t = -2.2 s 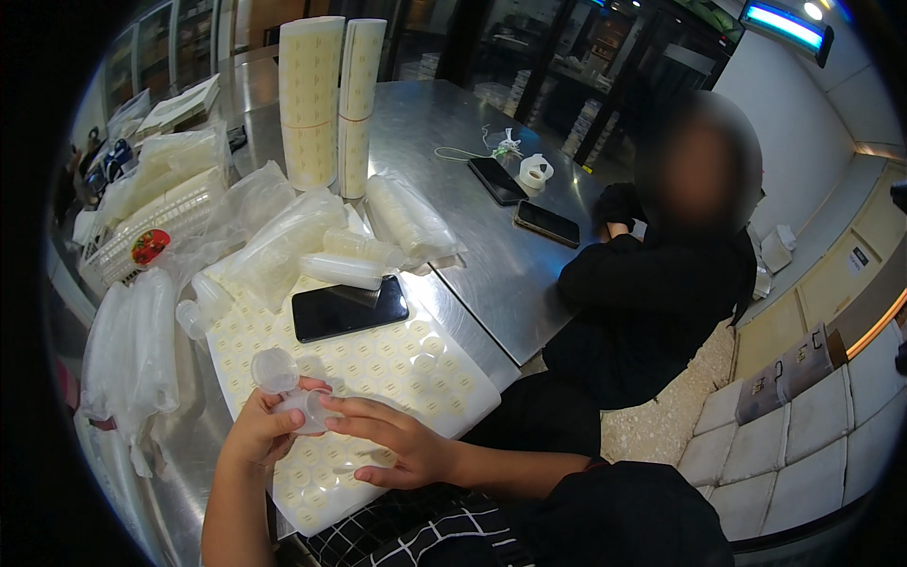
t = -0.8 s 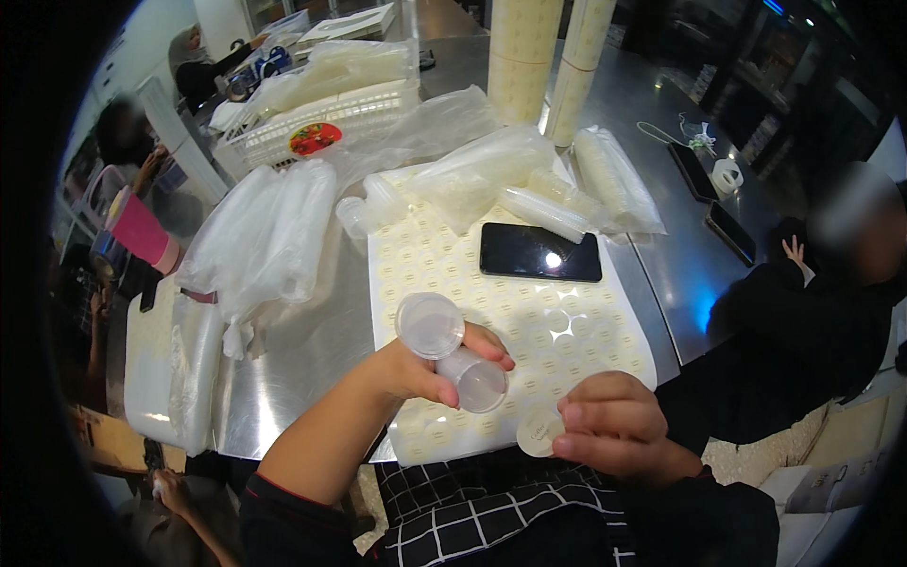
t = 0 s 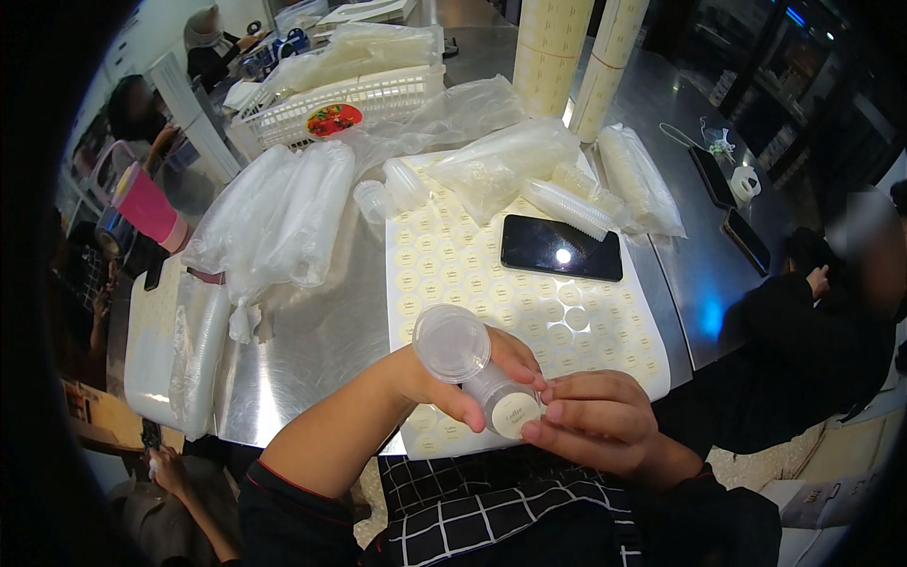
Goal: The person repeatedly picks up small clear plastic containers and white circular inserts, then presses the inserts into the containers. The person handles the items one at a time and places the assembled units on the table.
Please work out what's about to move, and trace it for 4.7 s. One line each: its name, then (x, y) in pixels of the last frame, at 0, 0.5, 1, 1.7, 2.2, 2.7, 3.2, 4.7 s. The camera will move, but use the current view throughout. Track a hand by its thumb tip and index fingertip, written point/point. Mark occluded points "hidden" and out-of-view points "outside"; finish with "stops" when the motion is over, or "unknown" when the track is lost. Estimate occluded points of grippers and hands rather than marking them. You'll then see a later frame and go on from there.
stack of clear plastic cups with hinged lids: (478, 374) (479, 374) (480, 375) (478, 339) (511, 355) (508, 309) (518, 311) (507, 393)
round white sticker: (516, 415) (515, 416) (512, 398) (508, 374) (542, 382) (547, 327) (551, 336) hidden
left hand: (466, 444)/(526, 381) (468, 446)/(525, 385) (470, 443)/(525, 386) (477, 397)/(522, 348) (513, 399)/(539, 354) (523, 336)/(532, 306) (531, 341)/(539, 315) (517, 430)/(546, 388)

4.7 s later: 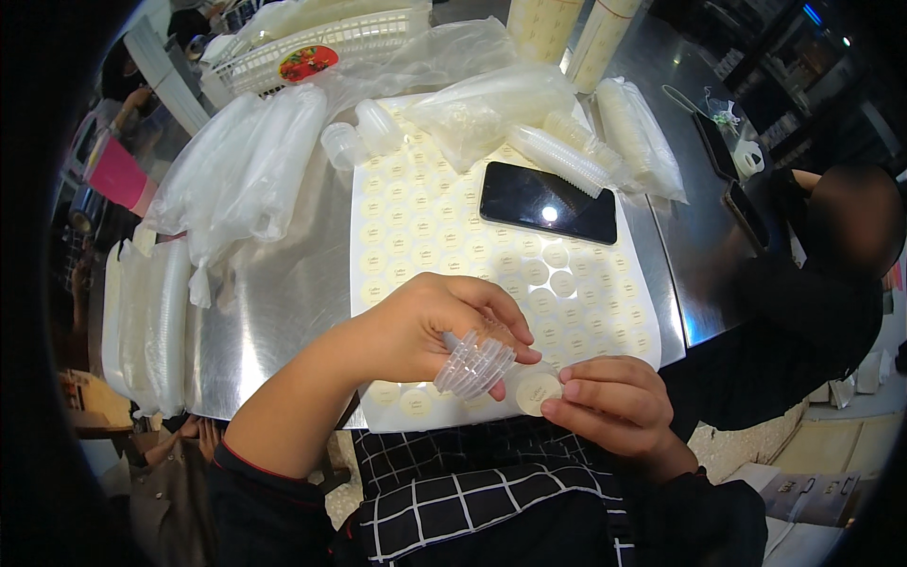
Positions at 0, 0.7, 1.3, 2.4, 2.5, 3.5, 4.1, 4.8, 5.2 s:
stack of clear plastic cups with hinged lids: (482, 367) (475, 344) (495, 353) (479, 355) (478, 356) (513, 395) (513, 398) (507, 366) (506, 368)
round white sticker: (537, 394) (522, 381) (526, 386) (506, 389) (506, 391) (538, 419) hidden hidden hidden
round white sticker: hidden hidden hidden hidden hidden (631, 360) (542, 415) (540, 399) (532, 397)
left hand: (492, 410)/(528, 363) (494, 400)/(521, 355) (484, 416)/(524, 348) (480, 399)/(508, 362) (478, 401)/(506, 364) (506, 433)/(539, 395) (508, 422)/(538, 390) (509, 414)/(533, 374) (494, 401)/(520, 375)
right hand: (547, 413)/(542, 407) (533, 463)/(511, 399) (533, 434)/(529, 386) (616, 388)/(619, 365) (613, 394)/(618, 369) (633, 372)/(644, 364) (556, 436)/(549, 426) (556, 485)/(536, 428) (528, 442)/(526, 406)

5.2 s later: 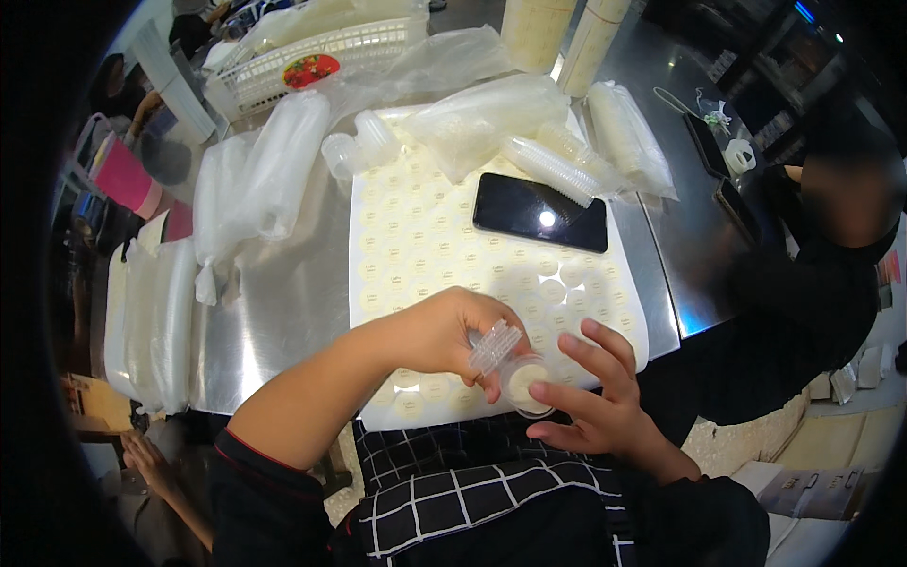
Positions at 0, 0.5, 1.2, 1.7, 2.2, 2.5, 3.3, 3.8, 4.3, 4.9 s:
stack of clear plastic cups with hinged lids: (503, 359) (498, 359) (498, 364) (502, 370) (499, 370) (501, 367) (502, 363) (494, 330) (497, 335) (495, 361)
round white sticker: hidden hidden hidden (536, 402) (522, 392) (524, 390) (524, 379) (524, 353) (523, 357) (520, 385)
left hand: (492, 391)/(516, 365) (492, 402)/(522, 362) (493, 406)/(520, 368) (496, 409)/(516, 380) (496, 408)/(519, 377) (495, 407)/(521, 372) (492, 402)/(523, 371) (493, 372)/(514, 334) (492, 375)/(518, 338) (488, 405)/(515, 367)
right hand: (525, 429)/(522, 392) (568, 404)/(571, 387) (572, 390)/(575, 384) (546, 420)/(542, 410) (537, 420)/(527, 404) (528, 449)/(505, 409) (509, 413)/(505, 383) (523, 415)/(524, 398) (524, 410)/(529, 401) (554, 408)/(550, 403)

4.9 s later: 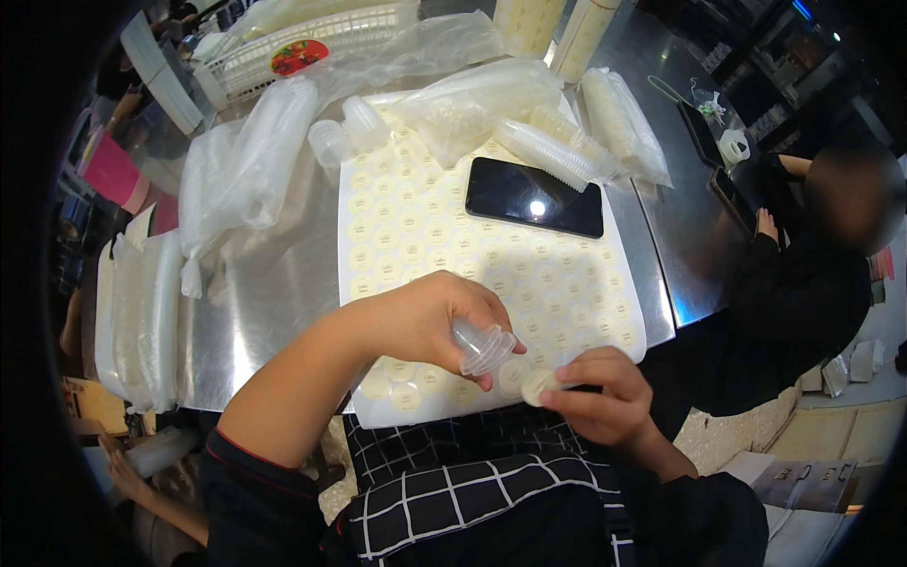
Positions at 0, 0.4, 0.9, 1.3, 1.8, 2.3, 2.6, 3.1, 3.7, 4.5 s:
stack of clear plastic cups with hinged lids: (488, 352) (489, 360) (483, 348) (483, 341) (493, 344) (483, 298) (490, 298) (490, 297) (484, 341) (452, 335)
round white sticker: (540, 387) (515, 382) (506, 373) (509, 370) (513, 366) (510, 319) (513, 319) (514, 317) hidden hidden
round white sticker: hidden hidden hidden hidden hidden hidden hidden hidden (517, 368) (482, 357)
left hand: (480, 397)/(507, 357) (483, 397)/(513, 362) (476, 389)/(506, 354) (480, 382)/(502, 354) (476, 381)/(506, 345) (479, 342)/(505, 299) (484, 343)/(506, 301) (483, 341)/(505, 300) (478, 383)/(496, 342) (458, 374)/(484, 335)
right hand: (548, 399)/(545, 394) (523, 404)/(519, 391) (518, 418)/(505, 382) (490, 408)/(482, 360) (500, 397)/(503, 359) (467, 415)/(472, 402) (467, 404)/(469, 394) (475, 399)/(474, 392) (527, 391)/(518, 378) (493, 412)/(478, 369)

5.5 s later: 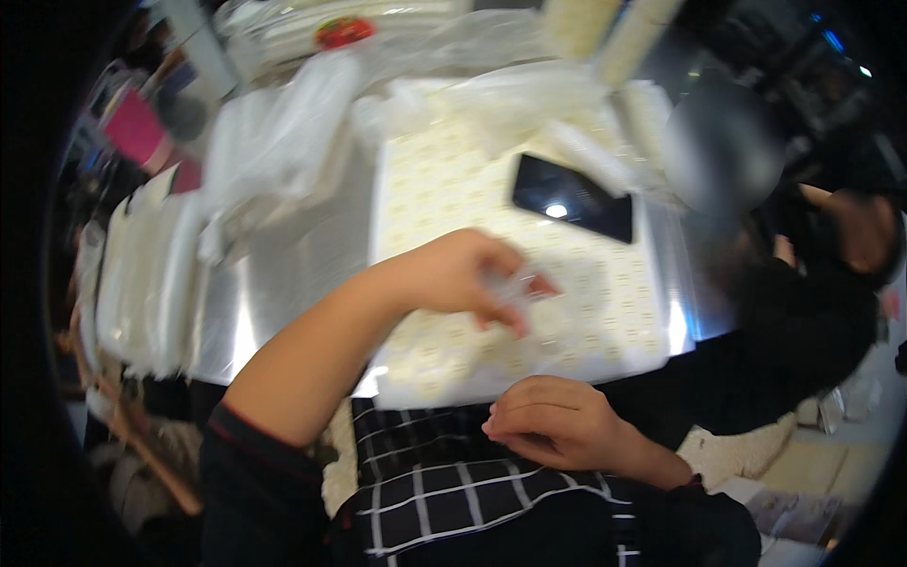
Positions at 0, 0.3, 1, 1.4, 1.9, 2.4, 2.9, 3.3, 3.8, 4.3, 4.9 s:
stack of clear plastic cups with hinged lids: (516, 291) (531, 293) (506, 304) (509, 291) (525, 305) (517, 301) (520, 303) (523, 306) (530, 324) (528, 325) (525, 319)
round white sticker: (546, 320) (552, 312) (521, 321) (528, 310) (538, 318) (540, 314) (539, 314) (543, 319) hidden hidden hidden
round white sticker: hidden hidden hidden hidden (593, 270) (832, 341) (609, 286) (591, 313) (563, 352) (559, 343) (553, 336)
left hand: (513, 341)/(538, 301) (530, 334)/(554, 293) (499, 331)/(520, 294) (508, 337)/(524, 291) (516, 349)/(536, 292) (516, 338)/(532, 292) (520, 340)/(532, 293) (521, 343)/(536, 295) (532, 367)/(567, 324) (529, 369)/(562, 325) (526, 361)/(556, 323)
right hand: (498, 441)/(493, 424) (440, 411)/(440, 394) (429, 395)/(442, 393) (617, 405)/(677, 335) (601, 278)/(594, 270) (807, 335)/(803, 259) (614, 294)/(618, 248) (635, 307)/(639, 258) (572, 367)/(572, 359) (564, 362)/(568, 346) (545, 387)/(548, 334)

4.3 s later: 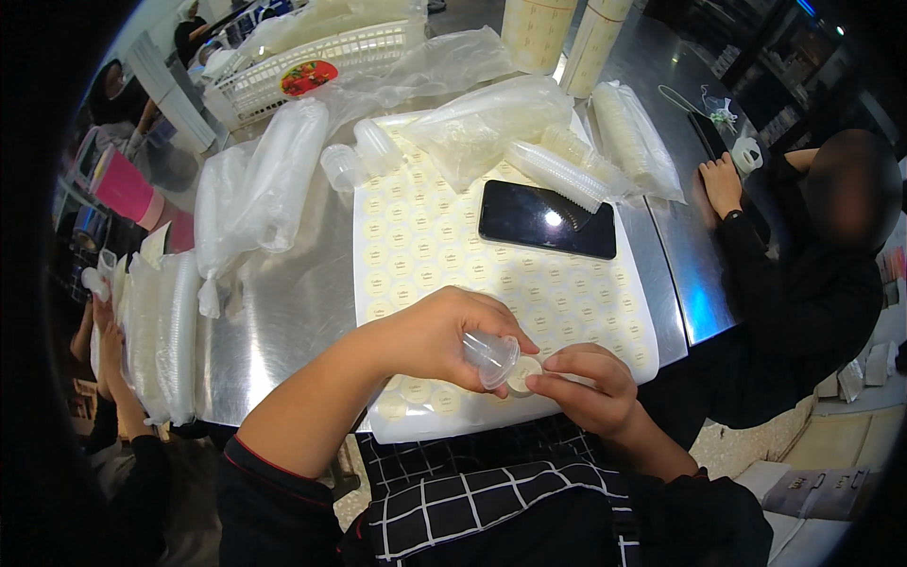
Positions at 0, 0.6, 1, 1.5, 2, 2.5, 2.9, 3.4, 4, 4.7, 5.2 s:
stack of clear plastic cups with hinged lids: (493, 359) (490, 353) (493, 354) (483, 364) (479, 360) (492, 361) (497, 377) stops
round white sticker: (524, 374) (517, 369) (515, 362) (503, 374) (495, 369) (509, 370) (524, 388) hidden hidden hidden hidden
round white sticker: hidden hidden hidden hidden hidden (671, 320) (548, 400) (523, 397) (518, 389) (509, 384) (509, 386)
left hand: (498, 401)/(528, 355) (494, 393)/(522, 354) (492, 396)/(523, 345) (479, 406)/(508, 357) (471, 399)/(499, 353) (486, 402)/(513, 352) (500, 417)/(536, 370) (497, 421)/(533, 379) (495, 414)/(530, 367) (485, 419)/(519, 366) (483, 420)/(518, 365)
right hand: (533, 391)/(532, 378) (515, 417)/(504, 371) (561, 391)/(558, 355) (622, 391)/(629, 362) (618, 382)/(626, 373) (676, 329)/(676, 320) (552, 420)/(552, 410) (532, 418)/(528, 402) (515, 438)/(519, 389) (586, 404)/(592, 385) (585, 406)/(588, 391)

